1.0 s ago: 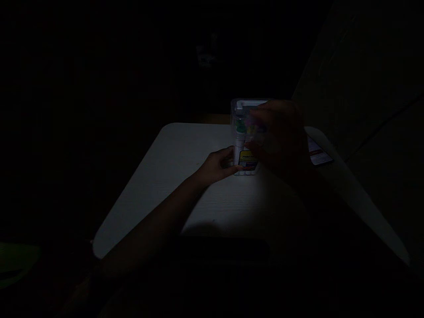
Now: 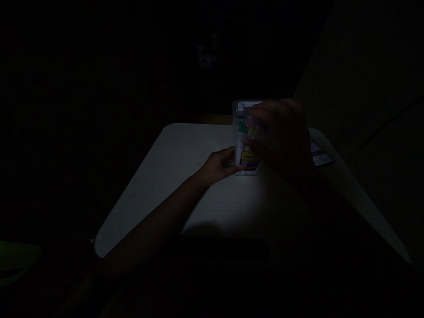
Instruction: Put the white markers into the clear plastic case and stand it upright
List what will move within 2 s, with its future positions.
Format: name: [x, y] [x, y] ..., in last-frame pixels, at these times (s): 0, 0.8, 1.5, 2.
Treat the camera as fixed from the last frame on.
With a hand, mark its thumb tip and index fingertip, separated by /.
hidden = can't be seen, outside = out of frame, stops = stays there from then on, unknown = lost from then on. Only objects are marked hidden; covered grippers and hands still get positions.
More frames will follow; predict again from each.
right hand: [243, 143]/[241, 115] [247, 151]/[242, 116] [255, 140]/[242, 110] [254, 136]/[243, 114]

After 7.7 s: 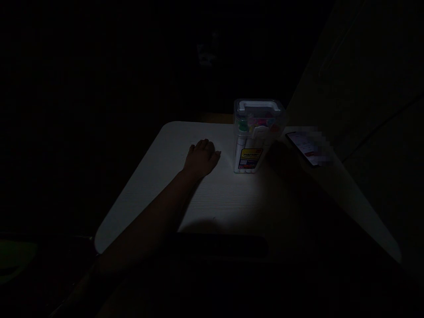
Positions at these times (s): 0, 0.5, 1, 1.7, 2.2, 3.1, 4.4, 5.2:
left hand: [219, 152]/[214, 146] [240, 173]/[240, 144] [245, 172]/[243, 148] stops
right hand: [264, 155]/[267, 145] [262, 154]/[265, 145] [277, 139]/[281, 108] [264, 139]/[249, 122] [266, 132]/[249, 124] [269, 128]/[251, 123] [261, 143]/[254, 137] [255, 151]/[260, 121]

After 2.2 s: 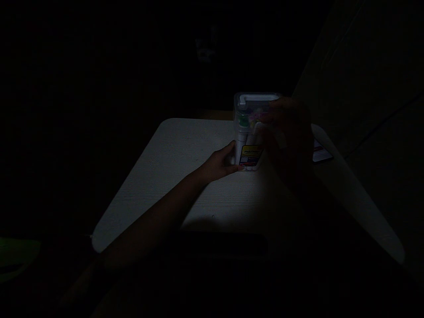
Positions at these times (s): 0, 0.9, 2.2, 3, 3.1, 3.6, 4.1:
right hand: [265, 126]/[248, 118] [268, 122]/[250, 118] [260, 138]/[253, 133] [254, 147]/[258, 115] [253, 148]/[262, 113] [243, 154]/[271, 81] [241, 138]/[295, 45]

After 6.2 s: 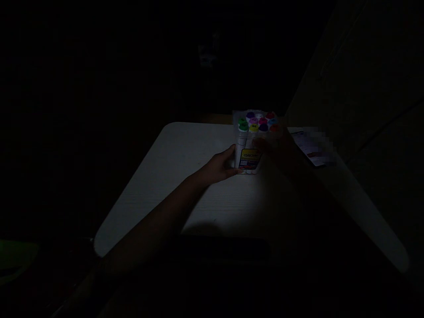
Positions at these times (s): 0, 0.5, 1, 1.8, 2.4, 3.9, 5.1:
clear plastic marker case with hinged lid: [252, 142] [251, 142] [246, 138] [237, 144] [236, 148] stops
left hand: [245, 173]/[247, 151] [245, 173]/[246, 151] [237, 163]/[233, 140] [228, 158]/[222, 134] [223, 151]/[220, 135] [210, 143]/[210, 134] [211, 143]/[209, 134]

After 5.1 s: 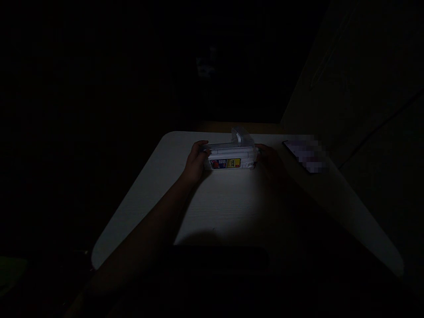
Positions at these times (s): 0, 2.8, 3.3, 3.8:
bunch of white markers: hidden [236, 153] [242, 153] [252, 152]
left hand: [209, 152]/[207, 144] [203, 152]/[204, 147] [203, 152]/[204, 146] [199, 150]/[200, 146]
right hand: [257, 152]/[252, 146] [249, 154]/[242, 153] [258, 154]/[254, 149] [269, 156]/[267, 146]

